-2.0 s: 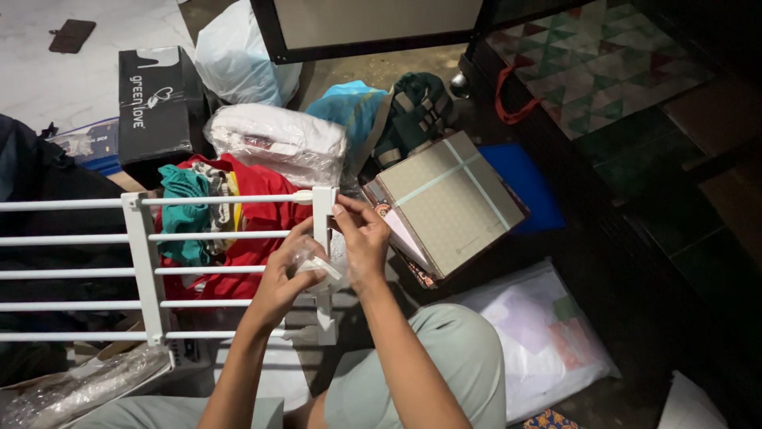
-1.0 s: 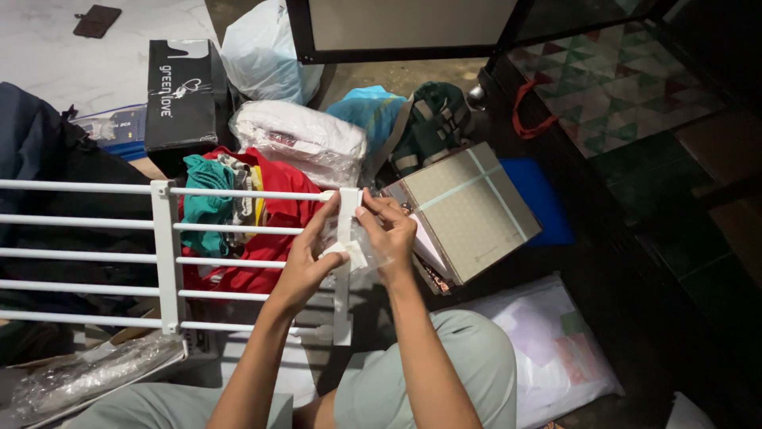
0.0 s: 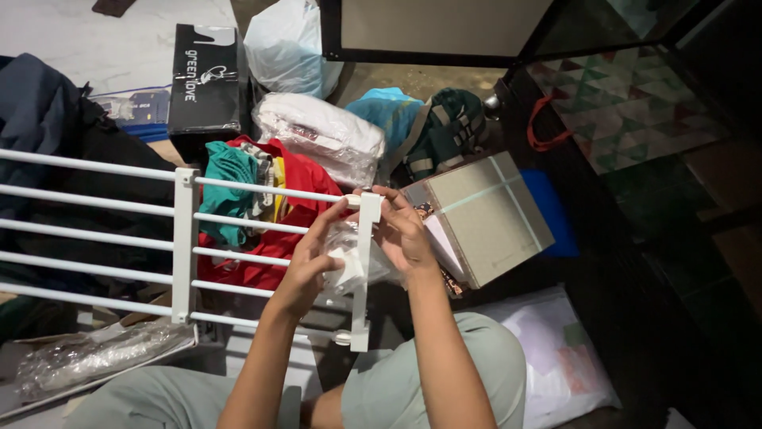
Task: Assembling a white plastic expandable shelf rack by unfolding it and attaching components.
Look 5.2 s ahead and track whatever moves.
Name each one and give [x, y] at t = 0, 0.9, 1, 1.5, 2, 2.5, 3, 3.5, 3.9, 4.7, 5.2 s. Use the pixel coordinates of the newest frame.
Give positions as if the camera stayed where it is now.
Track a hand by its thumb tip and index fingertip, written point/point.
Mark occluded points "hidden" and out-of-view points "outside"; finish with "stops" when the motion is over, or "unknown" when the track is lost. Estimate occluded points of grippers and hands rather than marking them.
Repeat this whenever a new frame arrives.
white expandable shelf rack: [181, 247] [147, 242] [145, 244] [141, 246] [134, 228] [119, 229] [114, 235] [108, 240] [109, 239] [132, 239] [132, 250]
small clear plastic parts bag: [349, 260] [312, 298] [313, 297] [311, 300] [292, 283] [301, 272] [301, 276] [303, 276] [305, 275] [323, 268] [342, 281]
left hand: [338, 268]/[348, 202] [291, 303]/[307, 246] [290, 304]/[306, 245] [292, 306]/[306, 246] [278, 296]/[282, 252] [294, 281]/[291, 252] [294, 285]/[290, 253] [296, 283]/[292, 253] [297, 283]/[292, 254] [313, 262]/[314, 256] [328, 268]/[344, 217]
right hand: [386, 202]/[375, 189] [395, 193]/[390, 187] [397, 192]/[390, 187] [395, 190]/[387, 187] [392, 168]/[367, 163] [340, 188]/[350, 174] [347, 167]/[354, 180] [337, 181]/[350, 182] [355, 162]/[353, 161] [384, 159]/[350, 182] [381, 159]/[359, 197]

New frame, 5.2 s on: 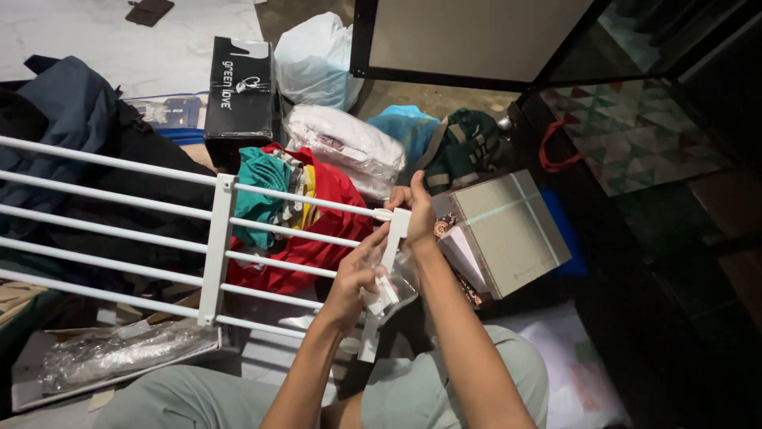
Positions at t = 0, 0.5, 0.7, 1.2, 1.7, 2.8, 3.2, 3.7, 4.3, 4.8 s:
white expandable shelf rack: [190, 244] [192, 246] [190, 248] [193, 248] [176, 242] [206, 251] [206, 251] [236, 246] [242, 238] [253, 230]
small clear plastic parts bag: [388, 288] [388, 289] [379, 286] [393, 290] [366, 284] [442, 329] [444, 292] stops
left hand: [378, 275]/[390, 226] [372, 283]/[393, 225] [364, 283]/[392, 228] [373, 284]/[398, 229] [371, 297]/[360, 233] [436, 333]/[436, 267] [383, 310]/[364, 281] [415, 313]/[395, 278] [409, 330]/[396, 262] [423, 317]/[405, 262]
right hand: [424, 172]/[399, 208] [428, 172]/[400, 209] [432, 167]/[399, 209] [447, 171]/[406, 210] [410, 209]/[404, 204] [463, 320]/[463, 304] [447, 288]/[451, 287] [427, 305]/[437, 302] [432, 300]/[433, 295] [425, 295]/[430, 300]

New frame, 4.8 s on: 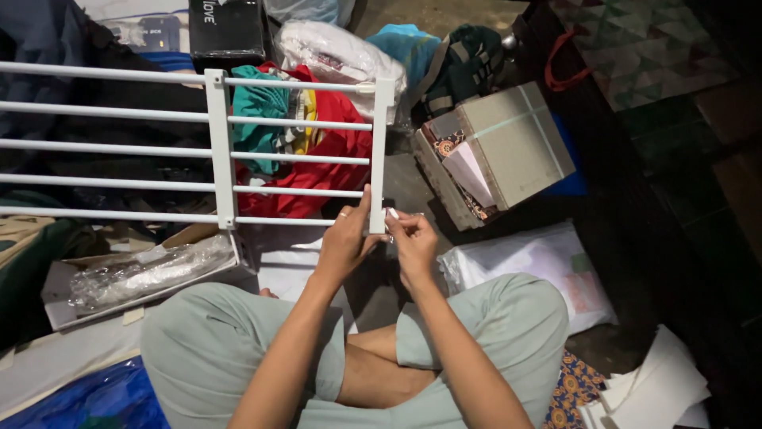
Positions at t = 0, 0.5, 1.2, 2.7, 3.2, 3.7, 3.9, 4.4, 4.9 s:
white expandable shelf rack: [190, 153] [188, 148] [185, 146] [168, 148] [165, 147] [151, 148] [144, 146] [146, 147] [131, 159]
left hand: [387, 240]/[364, 186] [388, 228]/[367, 179] [383, 233]/[364, 180] [385, 233]/[355, 180] [340, 222]/[323, 224] [342, 220]/[327, 223] [327, 208]/[321, 186] [323, 187]/[309, 148] [183, 166]/[122, 162]
right hand: [390, 220]/[396, 225] [394, 221]/[395, 206] [386, 223]/[390, 212] [389, 168]/[362, 188] [406, 165]/[377, 203] [391, 166]/[379, 194] [381, 175]/[375, 200] [359, 174]/[348, 186] [345, 203]/[345, 183]

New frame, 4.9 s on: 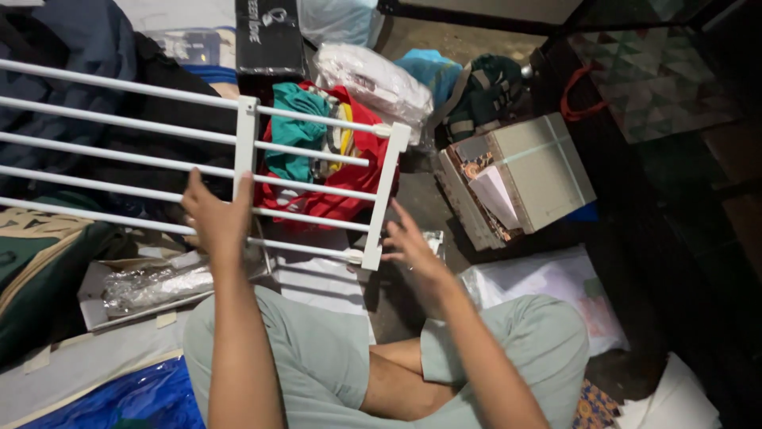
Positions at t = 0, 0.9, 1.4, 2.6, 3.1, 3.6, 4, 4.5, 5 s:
white expandable shelf rack: [196, 167] [64, 155] [118, 151] [157, 52] [309, 137] [428, 48] [323, 118] [294, 83] [299, 93]
left hand: [246, 177]/[192, 169] [245, 158]/[268, 174] [316, 172]/[335, 180] [305, 155]/[288, 145] [375, 4]/[345, 19] unknown
right hand: [390, 226]/[389, 207] [288, 224]/[303, 165] [342, 227]/[350, 201] [509, 96]/[495, 89] [579, 76]/[605, 4] [456, 186]/[450, 143] [430, 192]/[421, 214] [401, 155]/[395, 175] [453, 168]/[449, 160]

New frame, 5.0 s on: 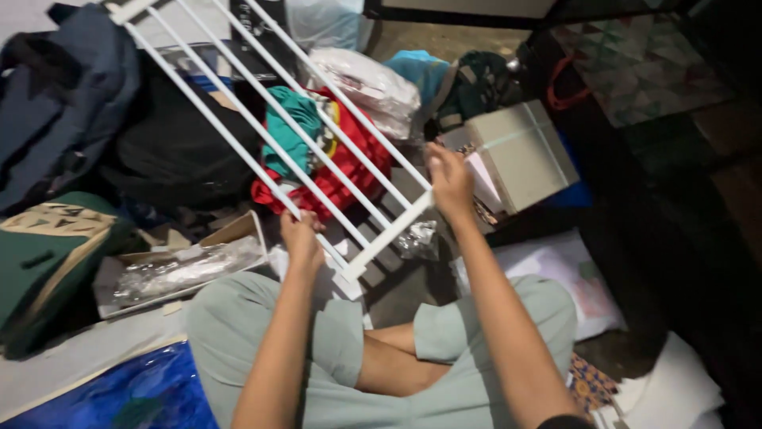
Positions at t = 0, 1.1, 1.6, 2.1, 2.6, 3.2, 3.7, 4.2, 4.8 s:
white expandable shelf rack: [272, 98] [292, 148] [292, 148] [292, 148] [292, 148] [292, 148] [292, 148] [292, 148] [284, 148]
small clear plastic parts bag: [417, 241] [413, 257] [410, 254] [426, 252] [426, 249] [431, 247] [429, 246] [427, 258] [427, 258]
small white plastic clip: hidden hidden hidden hidden hidden [440, 238] [440, 240] [432, 263] [386, 274]
left hand: [307, 209]/[300, 202] [404, 253]/[401, 235] [397, 251]/[391, 239] [418, 258]/[411, 239] [416, 258]/[408, 238] [412, 257]/[409, 240] [404, 267]/[387, 243] [296, 273]/[306, 251] [360, 252]/[360, 248]
right hand: [435, 161]/[432, 154] [424, 255]/[428, 236] [437, 253]/[432, 247] [443, 256]/[434, 252] [435, 255]/[434, 241] [443, 246]/[447, 239] [441, 241]/[448, 239] [432, 262]/[440, 262] [384, 276]/[397, 264]

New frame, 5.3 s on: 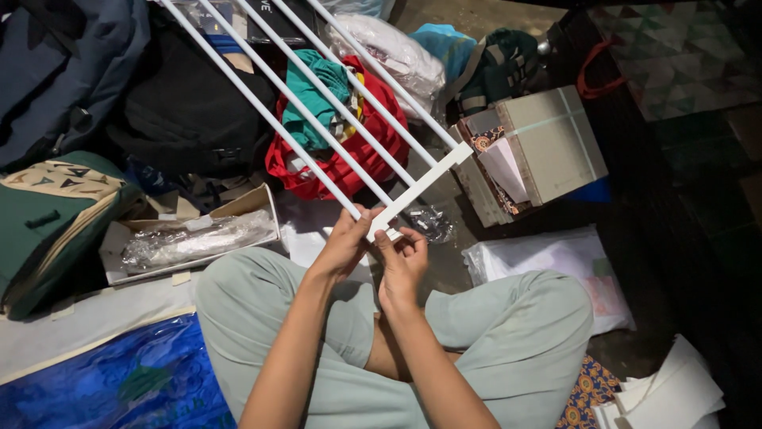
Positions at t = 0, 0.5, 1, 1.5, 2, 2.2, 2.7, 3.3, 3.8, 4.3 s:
small white plastic clip: [392, 235] [384, 239] [383, 235] [387, 241] [392, 241] [401, 232] [417, 222] [423, 234] [483, 222] [452, 224]
left hand: [366, 211]/[367, 215] [361, 208]/[365, 212] [370, 213]/[363, 212] [364, 210]/[364, 215] [369, 215]/[366, 217] [368, 212]/[365, 212] [368, 213]/[368, 209] [379, 228]/[341, 201] [388, 228]/[375, 196] [389, 231]/[377, 202]
right hand: [380, 235]/[400, 228] [371, 246]/[387, 228] [374, 247]/[387, 228] [370, 250]/[380, 229] [376, 247]/[382, 233] [384, 242]/[388, 227] [416, 224]/[414, 208] [432, 220]/[420, 216] [470, 226]/[476, 212] [433, 227]/[446, 228]

